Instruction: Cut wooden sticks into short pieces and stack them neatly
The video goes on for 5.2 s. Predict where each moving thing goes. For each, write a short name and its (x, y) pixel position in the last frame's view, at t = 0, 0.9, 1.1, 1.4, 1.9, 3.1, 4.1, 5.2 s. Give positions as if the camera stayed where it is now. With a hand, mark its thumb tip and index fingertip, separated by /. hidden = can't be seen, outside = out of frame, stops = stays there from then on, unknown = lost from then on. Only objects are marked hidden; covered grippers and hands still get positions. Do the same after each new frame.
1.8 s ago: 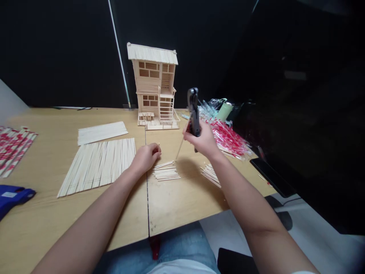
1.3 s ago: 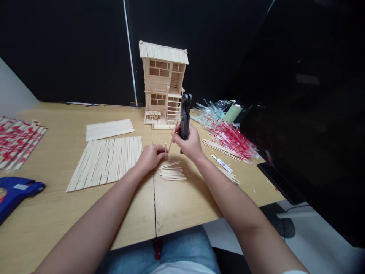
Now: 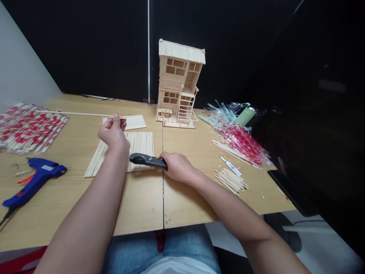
black hand cutter: (150, 161) (197, 126) (198, 127) (194, 127) (202, 128) (202, 143) (193, 149) (187, 150)
long wooden stick: (83, 114) (188, 130) (189, 130) (184, 132) (185, 131) (184, 131) (190, 135) (191, 136)
left hand: (116, 115)/(119, 119) (184, 149)/(183, 154) (183, 149)/(182, 153) (181, 149)/(182, 152) (183, 149)/(182, 152) (181, 149)/(181, 152) (177, 151)/(177, 155) (170, 151)/(173, 154)
right hand: (165, 166)/(159, 163) (186, 141)/(190, 137) (185, 139)/(190, 137) (182, 140)/(187, 137) (189, 133)/(192, 134) (199, 153)/(206, 153) (190, 159)/(199, 160) (188, 160)/(194, 161)

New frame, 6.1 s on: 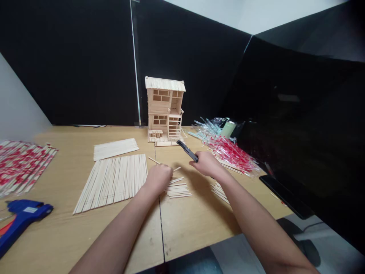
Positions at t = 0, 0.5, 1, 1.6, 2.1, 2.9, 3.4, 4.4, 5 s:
black hand cutter: (188, 151) (149, 151) (178, 142) (173, 148) (175, 148) (183, 161) (181, 165) (201, 163) (204, 161)
long wooden stick: (155, 161) (152, 158) (181, 164) (173, 162) (172, 161) (174, 162) (173, 163) (201, 153) hidden
short wooden stick: (177, 169) (175, 172) (177, 172) (170, 166) (170, 165) (172, 164) (171, 165) hidden (181, 157)
left hand: (168, 174)/(168, 178) (165, 172)/(166, 175) (172, 177)/(169, 181) (171, 169)/(173, 169) (172, 168)/(172, 170) (173, 167)/(173, 170) (169, 169)/(167, 173) (193, 152)/(191, 154) (174, 161)/(173, 161)
right hand: (191, 163)/(195, 163) (158, 162)/(158, 159) (180, 157)/(180, 153) (173, 164)/(174, 161) (173, 164)/(174, 159) (182, 172)/(189, 171) (179, 177)/(188, 175) (196, 165)/(199, 177) (197, 163)/(201, 172)

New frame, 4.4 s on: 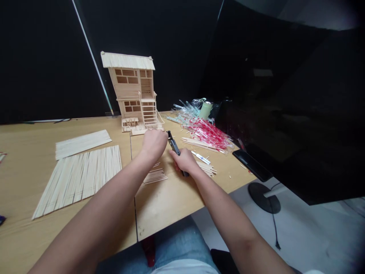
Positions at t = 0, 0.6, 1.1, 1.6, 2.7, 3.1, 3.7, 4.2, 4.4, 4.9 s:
black hand cutter: (175, 148) (176, 146) (189, 135) (187, 137) (157, 128) (156, 130) (155, 130) (152, 137) stops
short wooden stick: hidden (155, 145) (154, 168) (157, 164) (142, 154) (144, 155) (147, 155) hidden hidden hidden
left hand: (164, 139)/(163, 141) (147, 150)/(147, 150) (148, 169)/(147, 172) (152, 167)/(152, 171) (145, 160)/(146, 162) (146, 161)/(148, 162) (148, 160)/(149, 161) stops
right hand: (170, 151)/(174, 163) (170, 149)/(175, 157) (195, 144)/(195, 139) (196, 146)/(193, 141) (148, 144)/(151, 141) (147, 145)/(150, 140) (145, 146)/(149, 142) (144, 152)/(149, 149) stops

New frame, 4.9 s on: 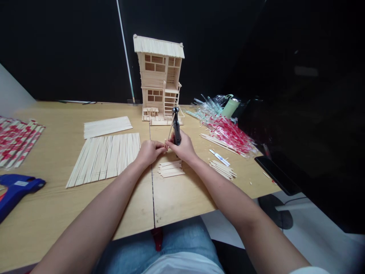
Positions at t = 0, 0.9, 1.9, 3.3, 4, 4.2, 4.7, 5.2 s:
black hand cutter: (177, 127) (188, 127) (183, 132) (175, 150) (173, 124) (161, 121) (188, 114) (145, 123)
short wooden stick: hidden (168, 139) (168, 144) (165, 149) (169, 147) (167, 147) (168, 146) (170, 142)
long wooden stick: (171, 131) (172, 125) (172, 128) (177, 136) (143, 125) (143, 125) (143, 125) hidden
left hand: (167, 149)/(168, 150) (170, 144)/(170, 147) (170, 148)/(170, 150) (156, 155)/(159, 158) (164, 153)/(162, 157) (161, 153)/(160, 157) (162, 152)/(161, 155) (166, 146)/(167, 147)
right hand: (166, 142)/(172, 140) (178, 138)/(181, 134) (172, 140)/(176, 140) (179, 160)/(183, 160) (176, 136)/(178, 134) (166, 132)/(168, 128) (193, 123)/(194, 118) (154, 129)/(153, 125)

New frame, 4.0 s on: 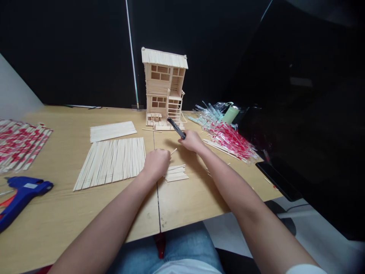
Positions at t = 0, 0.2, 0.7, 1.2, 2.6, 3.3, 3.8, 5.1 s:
black hand cutter: (177, 129) (165, 126) (191, 119) (149, 128) (180, 130) (174, 135) (173, 136) (178, 146)
long wooden stick: (148, 130) (148, 130) (148, 130) hidden (181, 141) (173, 145) (173, 145) (169, 146)
left hand: (168, 157)/(166, 161) (166, 157)/(164, 161) (167, 156)/(165, 159) (172, 150)/(172, 152) (175, 153)/(176, 156) (172, 154)/(172, 157) (171, 154)/(173, 155) (168, 153)/(170, 154)
right hand: (179, 141)/(181, 139) (170, 137)/(171, 133) (196, 128)/(197, 124) (158, 134)/(157, 130) (180, 143)/(180, 141) (169, 150)/(171, 146) (169, 150)/(172, 147) (175, 155)/(184, 155)

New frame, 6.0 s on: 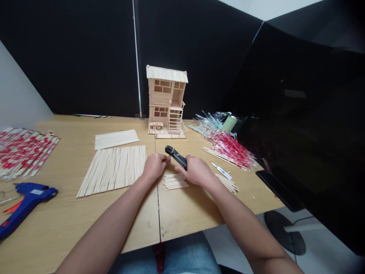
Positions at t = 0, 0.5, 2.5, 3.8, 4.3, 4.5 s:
black hand cutter: (177, 158) (179, 158) (199, 154) (206, 151) (240, 145) (255, 142)
long wooden stick: (169, 157) (171, 157) (197, 141) hidden hidden hidden
left hand: (169, 161)/(170, 162) (169, 160)/(169, 163) (189, 140)/(188, 143) (175, 168)/(170, 172) (187, 188)/(181, 167) (187, 189)/(183, 168)
right hand: (176, 168)/(185, 166) (184, 167)/(189, 165) (192, 154)/(196, 165) (197, 154)/(198, 154) (228, 144)/(229, 146) (238, 149)/(242, 151)

